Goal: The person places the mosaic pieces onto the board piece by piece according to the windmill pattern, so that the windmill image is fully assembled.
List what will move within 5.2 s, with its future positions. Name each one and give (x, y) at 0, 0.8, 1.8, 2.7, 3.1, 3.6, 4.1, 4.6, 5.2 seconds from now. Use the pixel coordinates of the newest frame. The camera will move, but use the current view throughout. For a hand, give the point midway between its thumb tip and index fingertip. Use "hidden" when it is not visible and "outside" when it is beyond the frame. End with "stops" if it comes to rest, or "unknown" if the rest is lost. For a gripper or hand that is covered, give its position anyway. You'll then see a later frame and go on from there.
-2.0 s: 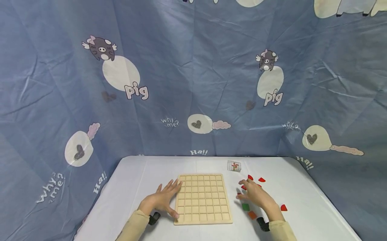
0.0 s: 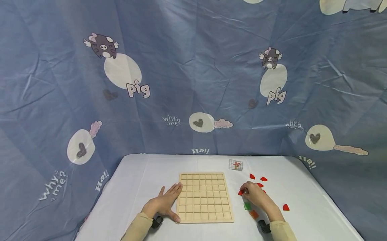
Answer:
red quarter-circle mosaic piece: (240, 193) (239, 193) (217, 180) (204, 181) stops
right hand: (237, 194) (237, 194) (214, 180) (201, 182) (199, 182) (199, 182) (199, 182) (201, 181) (209, 180)

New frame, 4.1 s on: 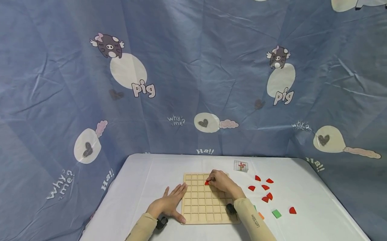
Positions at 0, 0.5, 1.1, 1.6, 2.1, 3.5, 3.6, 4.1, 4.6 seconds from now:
right hand: (203, 182) (205, 182) (213, 180) (228, 182) (245, 183) (247, 189) stops

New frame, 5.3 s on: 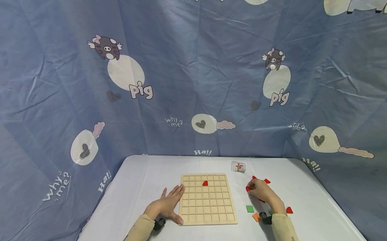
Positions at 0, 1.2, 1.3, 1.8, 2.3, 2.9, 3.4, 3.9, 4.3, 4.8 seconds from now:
red quarter-circle mosaic piece: (248, 189) (238, 184) (234, 184) (218, 186) (207, 189) stops
right hand: (244, 191) (233, 186) (230, 186) (213, 187) (203, 190) (201, 189) stops

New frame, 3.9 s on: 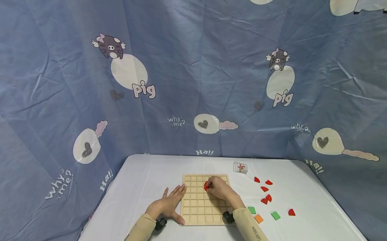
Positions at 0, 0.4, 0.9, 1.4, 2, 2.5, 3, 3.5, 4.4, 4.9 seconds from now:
right hand: (203, 189) (203, 189) (203, 188) (217, 185) (242, 179) (251, 177) (253, 181) stops

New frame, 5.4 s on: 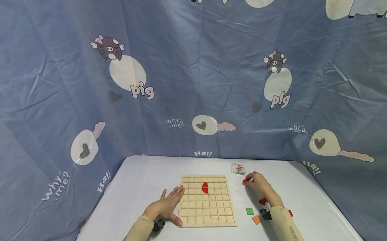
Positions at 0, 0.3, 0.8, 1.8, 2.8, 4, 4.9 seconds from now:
red quarter-circle mosaic piece: (245, 181) (237, 182) (220, 185) (212, 190) stops
right hand: (242, 182) (234, 182) (216, 185) (209, 190) (208, 190) (239, 189) (259, 191)

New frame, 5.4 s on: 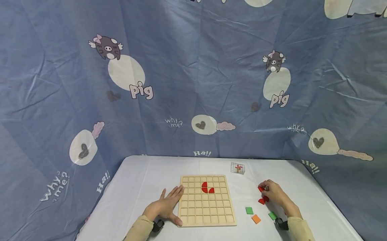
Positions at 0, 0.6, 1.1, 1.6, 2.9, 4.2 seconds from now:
red quarter-circle mosaic piece: (261, 189) (260, 189) (255, 188) (241, 186) (218, 188) (217, 190)
right hand: (257, 190) (256, 190) (251, 189) (237, 186) (214, 189) (213, 190)

